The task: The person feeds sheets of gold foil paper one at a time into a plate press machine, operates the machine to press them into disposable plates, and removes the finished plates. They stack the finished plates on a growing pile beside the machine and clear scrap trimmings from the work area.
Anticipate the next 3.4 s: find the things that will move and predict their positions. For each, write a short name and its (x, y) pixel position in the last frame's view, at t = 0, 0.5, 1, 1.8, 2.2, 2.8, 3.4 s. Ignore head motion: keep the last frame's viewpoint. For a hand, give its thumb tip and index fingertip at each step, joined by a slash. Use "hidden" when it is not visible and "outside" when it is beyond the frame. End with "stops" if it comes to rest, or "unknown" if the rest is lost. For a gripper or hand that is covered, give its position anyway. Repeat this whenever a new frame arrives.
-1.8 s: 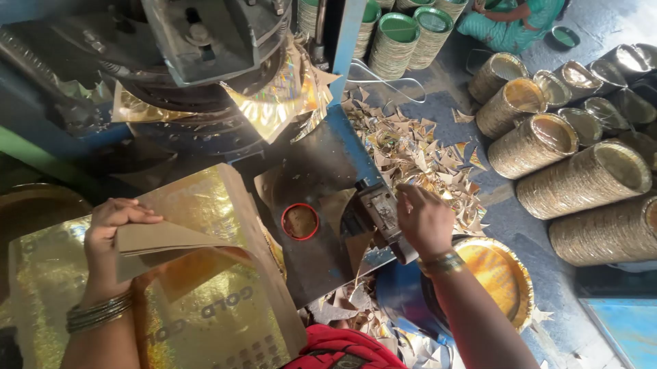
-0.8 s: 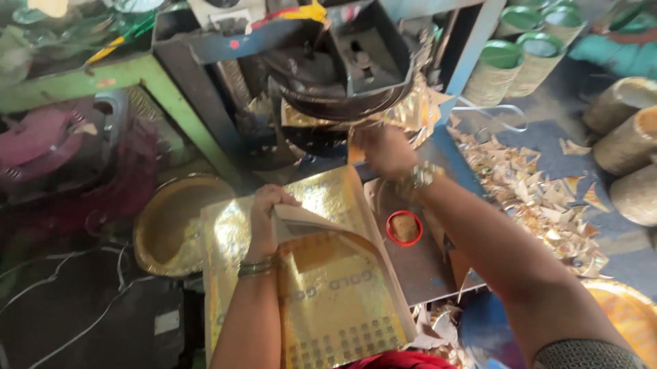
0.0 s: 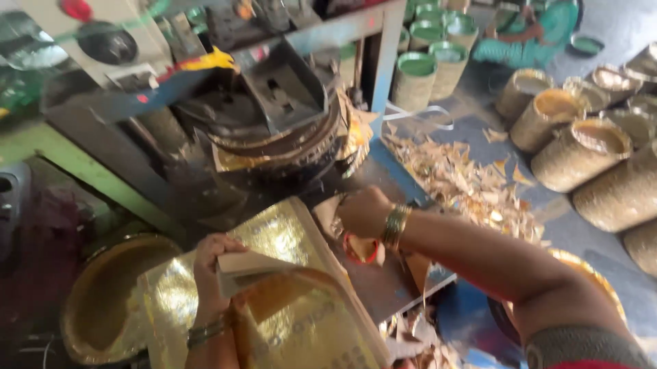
gold paper plate: hidden hidden (280, 141) (318, 161) (360, 227) stops
triangular gold foil scrap: (231, 160) (231, 160) (231, 160) (231, 160) (231, 160) (381, 139) hidden
left hand: (248, 259)/(242, 247) (239, 255)/(240, 251) (237, 255)/(241, 250) (231, 249)/(233, 253) (213, 244)/(214, 250) (217, 237)/(226, 242) (230, 246)/(218, 230)
right hand: (354, 221)/(358, 217) (271, 188)/(255, 175) (257, 197)/(239, 178) (338, 240)/(342, 227) (289, 224)/(269, 200) (398, 157)/(396, 141) (310, 282)/(298, 261)

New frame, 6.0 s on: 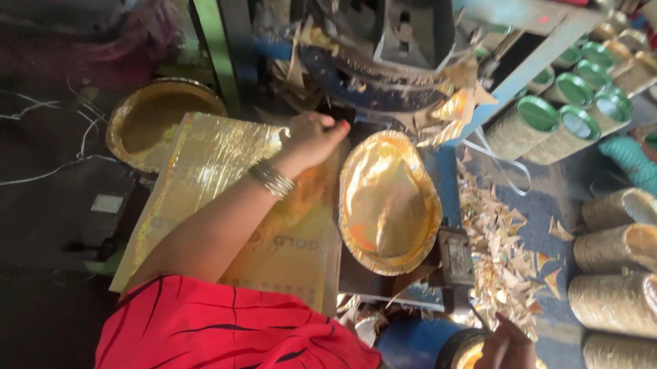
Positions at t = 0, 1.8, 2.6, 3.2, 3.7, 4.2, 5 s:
gold paper plate: (389, 202) outside outside stops
gold foil paper sheet: (241, 210) (241, 210) (273, 223) (282, 225) stops
black press control lever: (479, 317) hidden (442, 299) stops
left hand: (346, 123)/(333, 125) (287, 139)/(284, 124) (261, 138)/(268, 115) (249, 132)/(248, 133) (262, 135)/(251, 135) (259, 132)/(255, 134) (251, 139)/(252, 139)
right hand: (505, 332)/(502, 321) outside (327, 171)/(347, 154) (292, 168)/(298, 158) (304, 159)/(308, 146) (307, 160)/(315, 147) (308, 164)/(315, 155)

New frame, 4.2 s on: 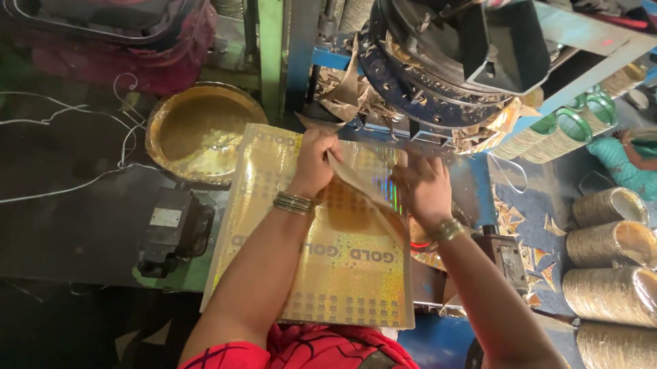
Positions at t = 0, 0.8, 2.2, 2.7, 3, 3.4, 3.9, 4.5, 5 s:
gold foil paper sheet: (334, 236) (332, 238) (342, 230) (344, 234) (342, 236) (349, 240) (344, 243) stops
triangular gold foil scrap: hidden hidden hidden hidden (499, 107) (499, 107) (499, 107) (491, 148) hidden
triangular gold foil scrap: hidden hidden hidden hidden hidden (392, 77) (392, 77) (392, 77) (408, 91)
left hand: (338, 149)/(335, 153) (331, 157)/(336, 158) (335, 158)/(343, 146) (337, 159)/(346, 141) (335, 157)/(346, 141) (338, 155)/(345, 151) (342, 155)/(345, 153) (336, 152)/(336, 151) (336, 155)/(335, 155)
right hand: (392, 180)/(399, 166) (390, 183)/(396, 173) (574, 338)/(564, 327) (566, 289)/(560, 282) (541, 238)/(541, 233) (539, 238)/(537, 236) (522, 251)/(531, 233) (489, 200)/(479, 190) (431, 110)/(425, 87)

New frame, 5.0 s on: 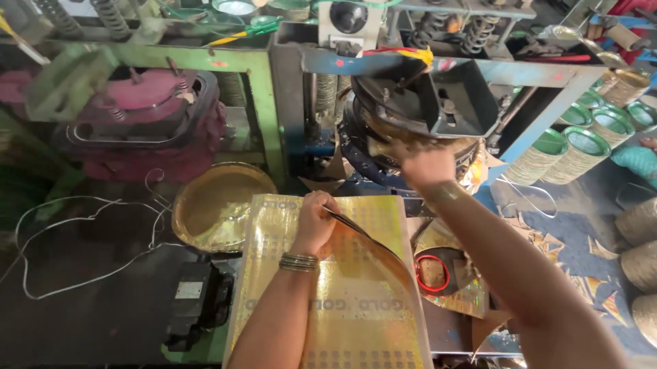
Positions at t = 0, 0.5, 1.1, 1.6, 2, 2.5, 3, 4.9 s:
gold paper plate: hidden (422, 135) (486, 288) stops
gold foil paper sheet: (349, 292) (349, 291) (351, 292) (366, 284) (476, 278) (507, 233) (453, 262) hidden
black press control lever: hidden hidden (591, 351) (591, 351) (591, 351) (591, 351) (591, 351) (569, 351)
triangular gold foil scrap: (388, 146) (398, 145) (413, 144) (413, 144) (413, 144) (413, 144) hidden hidden
left hand: (334, 210)/(332, 211) (332, 209)/(330, 209) (330, 205)/(327, 207) (342, 198)/(349, 163) (358, 214)/(341, 195) (404, 205)/(404, 215) (345, 249)/(343, 254) (417, 206)/(399, 194)
right hand: (410, 159)/(401, 141) (439, 168)/(450, 141) (392, 312)/(401, 264) (407, 287)/(403, 269) (562, 342)/(558, 334) (558, 281)/(562, 273) (532, 295)/(516, 274) outside/(592, 365)

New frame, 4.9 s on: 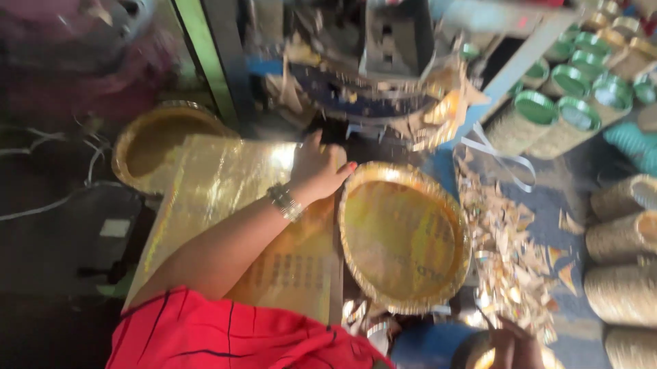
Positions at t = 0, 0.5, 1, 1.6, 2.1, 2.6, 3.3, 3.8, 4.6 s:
gold paper plate: (404, 238) (430, 255) (583, 289) outside outside outside stops
gold foil paper sheet: (246, 231) (246, 231) (246, 231) (246, 231) (246, 231) (246, 231) (246, 231) (283, 244) (275, 243)
black press control lever: (485, 317) hidden hidden (503, 317) stops
left hand: (351, 165)/(336, 151) (368, 191)/(362, 185) (458, 208)/(474, 182) (562, 271)/(606, 227) (413, 219)/(427, 202) (286, 161)/(282, 144) (264, 160)/(269, 138) (259, 159)/(261, 162) (259, 159)/(257, 157)
right hand: (506, 340)/(503, 331) (475, 245)/(500, 223) (649, 307)/(642, 267) outside outside (395, 314)/(399, 311) (331, 186)/(338, 168) (320, 188)/(321, 174) (310, 184)/(308, 171)

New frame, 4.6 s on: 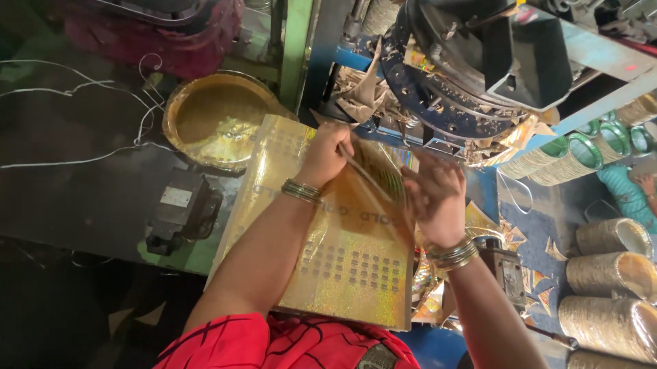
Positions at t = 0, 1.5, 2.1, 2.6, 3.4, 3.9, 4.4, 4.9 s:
black press control lever: (552, 335) (552, 335) (551, 331) (509, 341) hidden hidden hidden hidden
triangular gold foil scrap: hidden hidden hidden hidden (518, 124) (518, 124) (501, 129) (477, 221)
left hand: (345, 145)/(347, 143) (350, 146)/(353, 147) (345, 149)/(354, 140) (351, 152)/(358, 140) (347, 151)/(361, 136) (349, 149)/(351, 145) (342, 146)/(344, 145) (340, 149)/(342, 144)
right hand: (406, 182)/(404, 169) (407, 189)/(411, 172) (575, 322)/(572, 302) (521, 354)/(523, 344) (541, 252)/(540, 250) (536, 278)/(539, 271) (494, 155)/(516, 123) (479, 189)/(498, 172)

